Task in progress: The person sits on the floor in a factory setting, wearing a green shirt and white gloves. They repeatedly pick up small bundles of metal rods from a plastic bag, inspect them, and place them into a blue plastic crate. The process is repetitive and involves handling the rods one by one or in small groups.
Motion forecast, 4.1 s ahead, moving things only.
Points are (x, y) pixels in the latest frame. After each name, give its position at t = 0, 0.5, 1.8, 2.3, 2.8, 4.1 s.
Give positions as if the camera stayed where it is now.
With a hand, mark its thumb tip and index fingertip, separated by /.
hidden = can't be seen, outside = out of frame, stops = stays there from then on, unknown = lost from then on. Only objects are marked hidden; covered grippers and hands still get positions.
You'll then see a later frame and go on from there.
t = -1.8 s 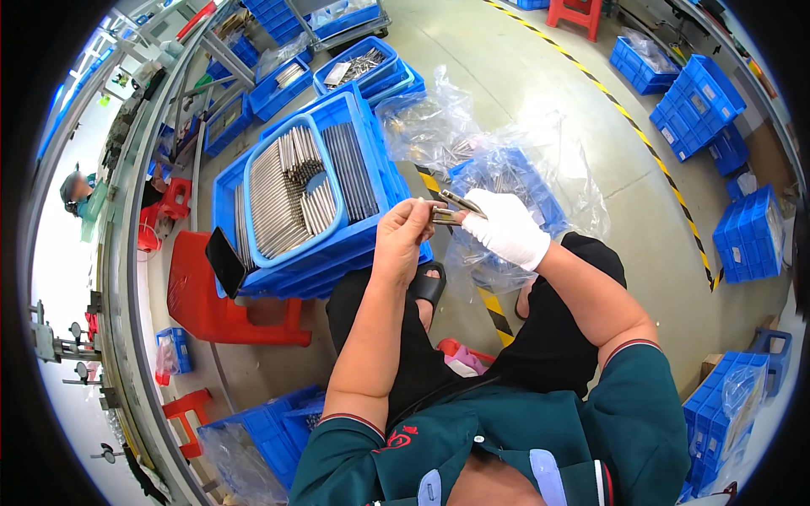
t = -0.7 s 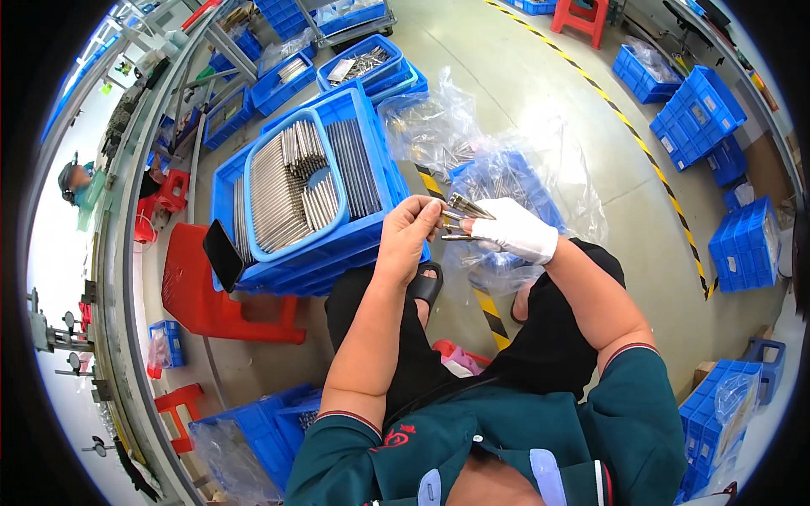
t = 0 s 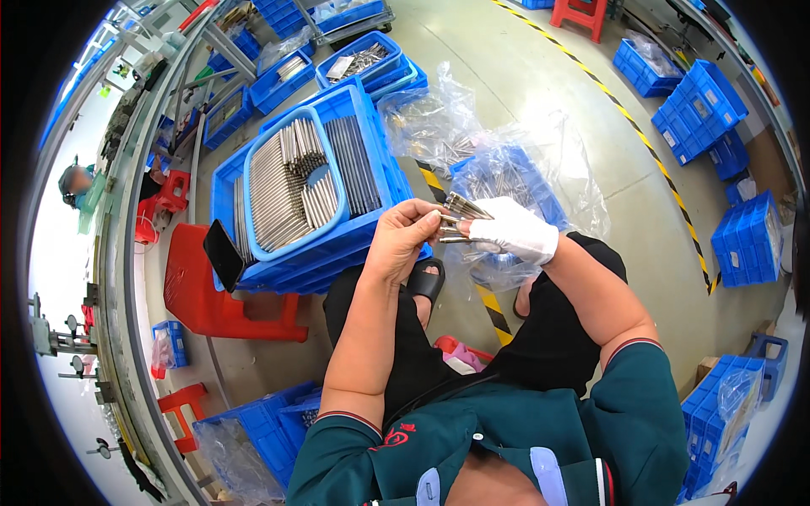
bundle of metal rods: (459, 219) (457, 220) (461, 226) (462, 232) (457, 236) (456, 242)
right hand: (464, 228)/(468, 237) (459, 227)/(467, 239) (458, 227)/(470, 238) (459, 230)/(472, 253) (454, 234)/(471, 247) (456, 243)/(474, 256)

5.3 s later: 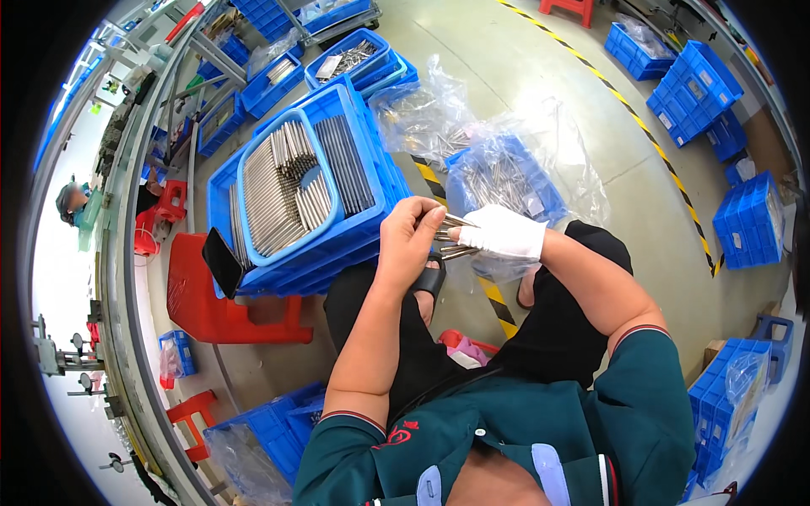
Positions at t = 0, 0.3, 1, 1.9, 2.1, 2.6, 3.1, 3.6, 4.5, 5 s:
bundle of metal rods: (453, 237) (469, 225) (459, 188) (456, 192) (458, 226) (442, 226) (456, 191) stops
left hand: (437, 209)/(435, 211) (404, 194)/(409, 204) (444, 181)/(457, 164) (431, 176)/(437, 183) (435, 183)/(427, 188) (426, 182)/(421, 186) (409, 184)/(427, 195) (411, 187)/(430, 197) (416, 195)/(434, 191) (417, 202)/(431, 194)
right hand: (450, 237)/(474, 246) (468, 224)/(482, 244) (439, 176)/(444, 165) (452, 164)/(451, 180) (450, 209)/(454, 227) (443, 224)/(443, 240) (462, 197)/(465, 211) (459, 199)/(467, 209) (462, 201)/(466, 199) (463, 204)/(464, 198)

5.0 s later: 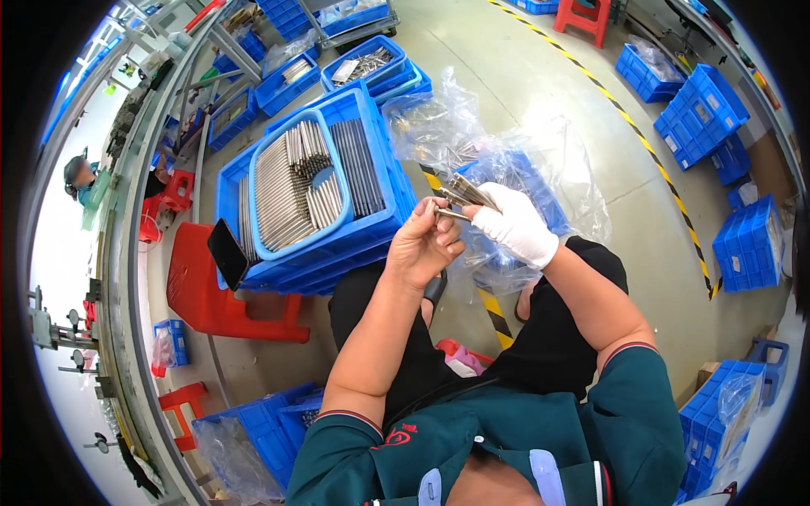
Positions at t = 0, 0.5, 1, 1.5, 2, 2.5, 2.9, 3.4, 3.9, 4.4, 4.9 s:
bundle of metal rods: (466, 197) (467, 200) (467, 194) (469, 196) (489, 197) (468, 209) (468, 213) (464, 207) (461, 207) (461, 207) (469, 209)
left hand: (426, 208)/(440, 202) (431, 209)/(446, 208) (434, 204)/(446, 207) (440, 206)/(443, 212) (402, 194)/(413, 209) (435, 204)/(443, 218) (450, 214)/(449, 225) (443, 208)/(449, 210) (436, 207)/(448, 211) (441, 210)/(452, 209) (426, 204)/(435, 205)
right hand: (470, 213)/(471, 208) (471, 212)/(475, 211) (469, 207)/(474, 208) (468, 208)/(473, 214) (490, 207)/(493, 213) (472, 221)/(479, 222) (470, 224)/(478, 217) (467, 220)/(477, 213) (465, 220)/(474, 212) (464, 217)/(476, 212) (474, 216)/(479, 218)

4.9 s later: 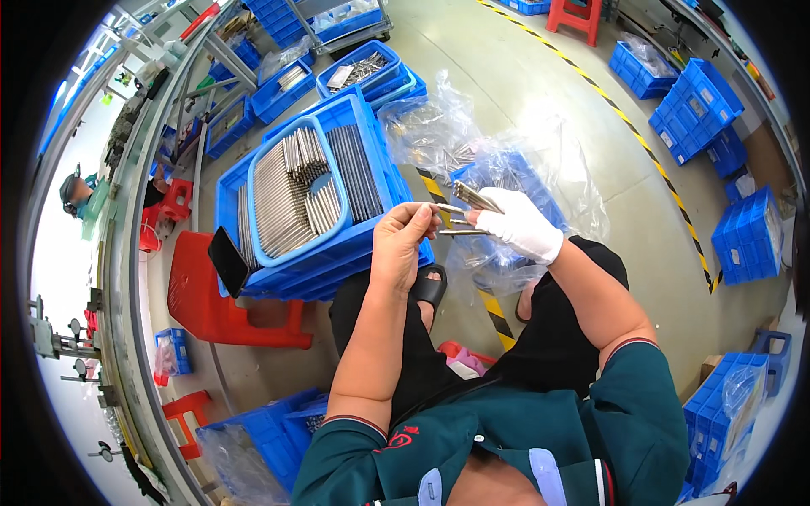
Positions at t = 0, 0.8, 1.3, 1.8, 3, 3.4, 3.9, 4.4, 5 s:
bundle of metal rods: (467, 211) (466, 218) (462, 231) (461, 229) (459, 255) (459, 258) (461, 227) (451, 231) (325, 197)
left hand: (424, 207)/(433, 208) (421, 208)/(425, 210) (442, 219)/(445, 219) (439, 221)/(440, 221) (433, 220)/(435, 220) (438, 230)/(440, 226) (415, 201)/(431, 206) (428, 207)/(436, 210) (464, 225)/(459, 231)
right hand: (471, 217)/(477, 220) (472, 220)/(479, 227) (462, 226)/(474, 236) (462, 230)/(467, 228) (455, 251)/(475, 258) (453, 255)/(474, 264) (460, 239)/(466, 234) (455, 254)/(455, 243) (329, 190)/(330, 195)

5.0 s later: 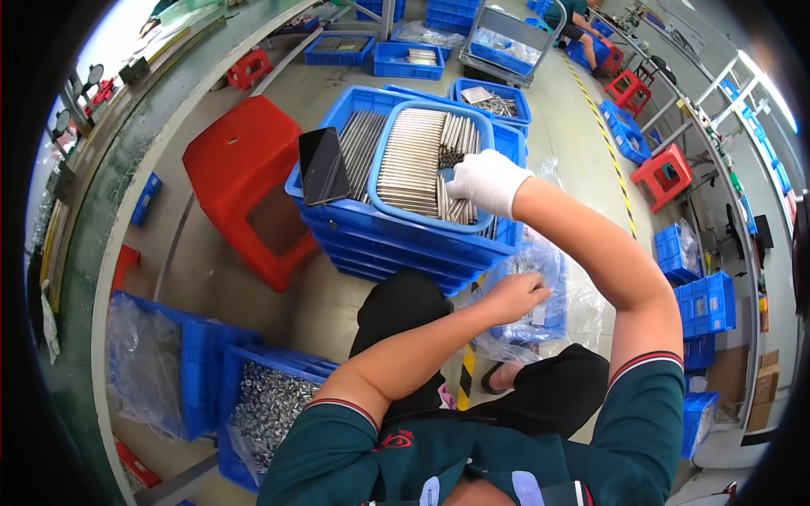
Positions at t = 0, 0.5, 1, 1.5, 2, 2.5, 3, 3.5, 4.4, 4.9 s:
right hand: (474, 191)/(469, 194) (464, 198)/(451, 199) (466, 192)/(449, 185) (464, 171)/(451, 166) (454, 177)/(440, 175) (453, 176)/(444, 178) (463, 176)/(454, 177) (528, 156)/(522, 150) (531, 317)/(532, 313) (513, 306)/(514, 308)

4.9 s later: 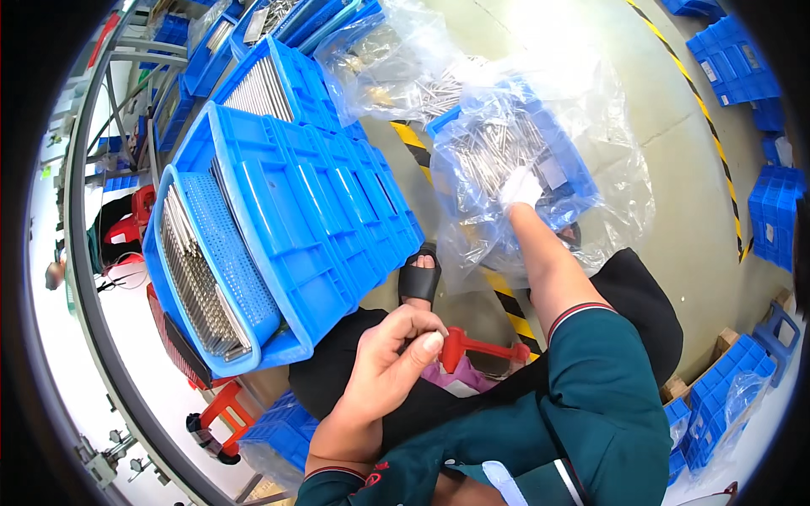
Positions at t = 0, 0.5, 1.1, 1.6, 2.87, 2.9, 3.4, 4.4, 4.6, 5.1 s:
bundle of metal rods: hidden hidden hidden (531, 179) (399, 335) (395, 324) (397, 302) (421, 320) (411, 328) (415, 329)
left hand: (441, 339)/(442, 335) (425, 350)/(427, 347) (424, 371)/(426, 363) (424, 366)/(424, 363) (323, 313)/(349, 315) (320, 312)/(346, 313) (329, 322)/(353, 319) (337, 337)/(358, 324) (346, 337)/(365, 328) (367, 335)/(377, 329)
right hand: (514, 179)/(519, 178) (517, 180)/(522, 173) (534, 201)/(535, 198) (531, 204)/(532, 201) (412, 348)/(410, 342) (408, 338)/(410, 335) (404, 326)/(423, 316) (435, 343)/(445, 335) (421, 348)/(442, 331) (427, 352)/(440, 326)

